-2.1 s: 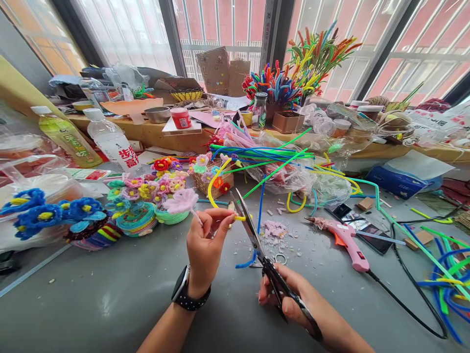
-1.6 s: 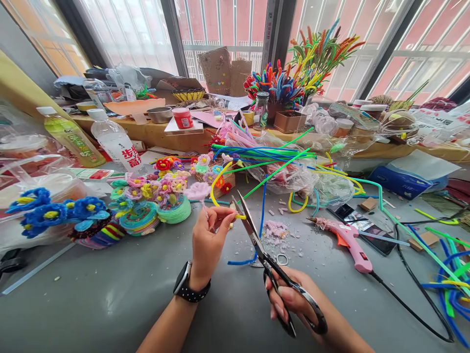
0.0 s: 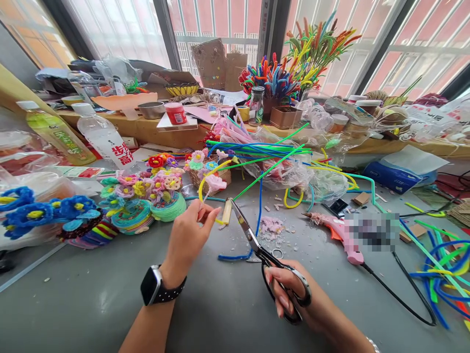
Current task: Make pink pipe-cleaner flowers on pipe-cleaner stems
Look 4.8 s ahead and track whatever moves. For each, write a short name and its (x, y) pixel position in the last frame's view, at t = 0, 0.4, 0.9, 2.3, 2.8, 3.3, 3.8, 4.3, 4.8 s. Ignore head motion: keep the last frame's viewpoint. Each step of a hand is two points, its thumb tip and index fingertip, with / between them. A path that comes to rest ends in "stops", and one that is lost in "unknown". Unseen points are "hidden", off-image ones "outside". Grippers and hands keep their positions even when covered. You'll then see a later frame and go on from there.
large black-handled scissors: (261, 254) (264, 256) (265, 259) (290, 239) (306, 227) (264, 263) (221, 255) stops
pink pipe-cleaner flower on a stem: (214, 183) (204, 185) (225, 186) (254, 208) (204, 201) (177, 190) (183, 192) (199, 193) (283, 202)
long yellow pipe cleaner: (203, 181) (201, 201) (202, 207) stops
bent blue pipe cleaner: (258, 222) (258, 222) (258, 222) (265, 227) (235, 212) (208, 193) (210, 191) (219, 208) (213, 211)
tiny yellow pipe-cleaner piece: hidden hidden hidden hidden hidden hidden hidden (209, 215) (272, 231)
left hand: (217, 212)/(203, 222) (221, 221)/(202, 226) (238, 223)/(220, 227) (278, 248)/(255, 254) (218, 233)/(196, 245) (188, 216)/(174, 230) (186, 218)/(180, 227) (213, 221)/(188, 236) (278, 232)/(260, 236)
right hand: (269, 268)/(269, 285) (275, 266)/(271, 288) (278, 265)/(270, 289) (302, 248)/(287, 270) (307, 240)/(295, 252) (271, 293)/(276, 293) (222, 280)/(222, 270) (251, 246)/(247, 246) (277, 226)/(273, 230)

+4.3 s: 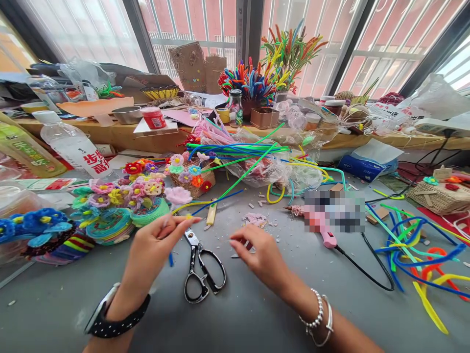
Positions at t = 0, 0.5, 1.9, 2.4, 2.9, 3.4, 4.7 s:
pink pipe-cleaner flower on a stem: (178, 196) (260, 199) (238, 186) (221, 178) (234, 184) (241, 190) (243, 190)
small silver scissors: (245, 255) (245, 255) (250, 257) (258, 227) (253, 234) (253, 242) (254, 242)
tiny yellow pipe-cleaner piece: (189, 217) (251, 226) (244, 218) (235, 207) (242, 215) (246, 222) (242, 226)
left hand: (194, 222)/(168, 239) (256, 227)/(240, 232) (245, 220)/(224, 223) (236, 211)/(216, 217) (243, 218)/(221, 221) (246, 224)/(223, 225) (245, 230)/(225, 225)
right hand: (233, 243)/(229, 243) (256, 221)/(253, 226) (268, 260)/(264, 258) (261, 240)/(266, 246) (250, 248)/(255, 256) (250, 258)/(257, 262) (251, 251)/(263, 271)

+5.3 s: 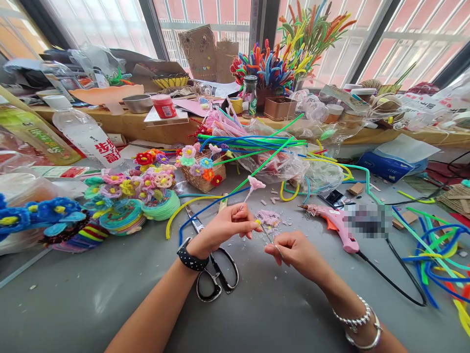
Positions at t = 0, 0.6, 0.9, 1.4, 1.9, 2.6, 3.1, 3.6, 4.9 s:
pink pipe-cleaner flower on a stem: (256, 183) (253, 180) (271, 198) (269, 195) (269, 195) (270, 197) (248, 181) (237, 172) (269, 209)
small silver scissors: (270, 240) (259, 255) stops
pink hot glue gun: (334, 219) (334, 219) (334, 219) (334, 219) (334, 219) (334, 219) (335, 217) (333, 216) (320, 196)
tiny yellow pipe-cleaner piece: (258, 223) (258, 218) (266, 233) (268, 233) (265, 235) hidden hidden hidden hidden
left hand: (259, 226)/(238, 221) (259, 222)/(236, 219) (267, 237)/(247, 231) (270, 235)/(247, 228) (264, 212)/(266, 235) (273, 233)/(254, 233) (259, 213)/(246, 216) (244, 199)/(246, 201) (261, 213)/(263, 225)
right hand: (263, 247)/(281, 267) (268, 264)/(268, 265) (274, 233)/(268, 234) (271, 234)/(268, 236) (273, 238)/(264, 236) (269, 236)/(264, 237) (327, 222)/(338, 222) (326, 221)/(330, 217) (323, 211)/(329, 205)

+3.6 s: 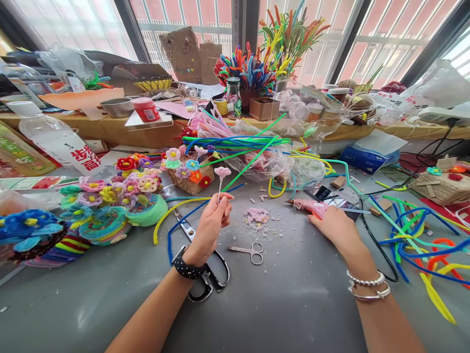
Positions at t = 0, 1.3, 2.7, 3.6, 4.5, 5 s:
pink pipe-cleaner flower on a stem: (222, 173) (255, 206) (256, 214) stops
pink hot glue gun: (318, 209) (301, 190) (297, 191) (305, 188) (304, 188) (310, 189)
left hand: (230, 199)/(233, 200) (247, 211)/(250, 223) (247, 219)/(254, 228) (247, 218)/(254, 229) (247, 218)/(254, 226) (247, 216)/(256, 224)
right hand: (312, 215)/(315, 211) (305, 205)/(311, 198) (301, 211)/(313, 194) (310, 208)/(324, 191) (311, 208)/(324, 191) (314, 211)/(331, 186)

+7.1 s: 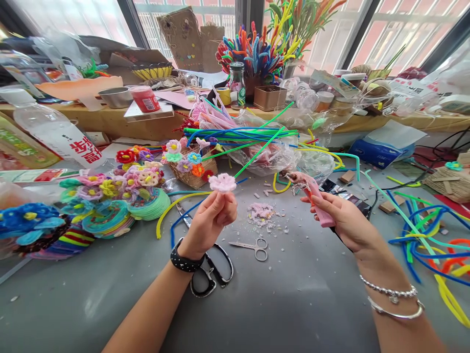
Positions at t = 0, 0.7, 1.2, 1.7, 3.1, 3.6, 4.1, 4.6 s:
pink pipe-cleaner flower on a stem: (222, 183) (219, 181) (221, 181) (221, 181) (227, 180) (237, 185) (240, 187) (250, 195)
pink hot glue gun: (311, 189) (302, 182) (320, 183) (328, 213) stops
tiny yellow pipe-cleaner piece: hidden hidden hidden hidden (232, 212) (240, 220) (242, 220) (270, 202)
left hand: (224, 194)/(233, 206) (224, 193)/(231, 203) (224, 193)/(231, 204) (225, 193)/(230, 206) (231, 193)/(232, 201) (241, 198)/(242, 206) (244, 200)/(242, 211) (245, 203)/(251, 212)
right hand: (312, 198)/(304, 197) (322, 206)/(305, 188) (337, 207)/(325, 191) (337, 205)/(335, 202) (276, 200)/(275, 198) (247, 223)/(244, 211) (247, 223)/(241, 217) (274, 205)/(274, 205)

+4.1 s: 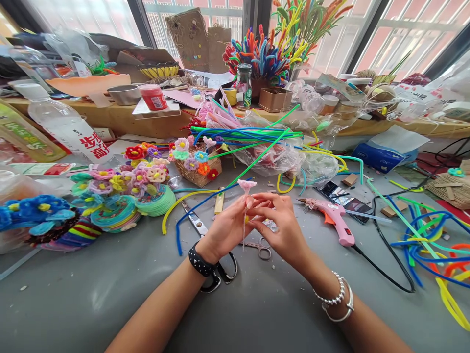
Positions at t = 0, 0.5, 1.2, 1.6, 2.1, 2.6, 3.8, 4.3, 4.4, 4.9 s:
pink pipe-cleaner flower on a stem: (247, 185) (257, 193) (271, 207) (271, 208) (271, 207) (270, 206) (271, 208) (269, 211) stops
tiny yellow pipe-cleaner piece: (248, 218) (276, 201) (279, 205) (276, 208) (274, 207) (273, 205) (274, 208) (271, 211) stops
left hand: (250, 198)/(248, 208) (251, 201)/(257, 210) (264, 214)/(274, 217) (265, 214)/(274, 220) (264, 213)/(274, 217) (263, 212)/(273, 219) (264, 214)/(269, 223) (264, 216)/(268, 225) stops
right hand: (253, 220)/(246, 215) (280, 203)/(280, 203) (284, 208)/(284, 208) (281, 209)/(281, 208) (280, 210)/(280, 210) (278, 210)/(278, 204) (283, 208)/(281, 208) (281, 212)/(277, 211) stops

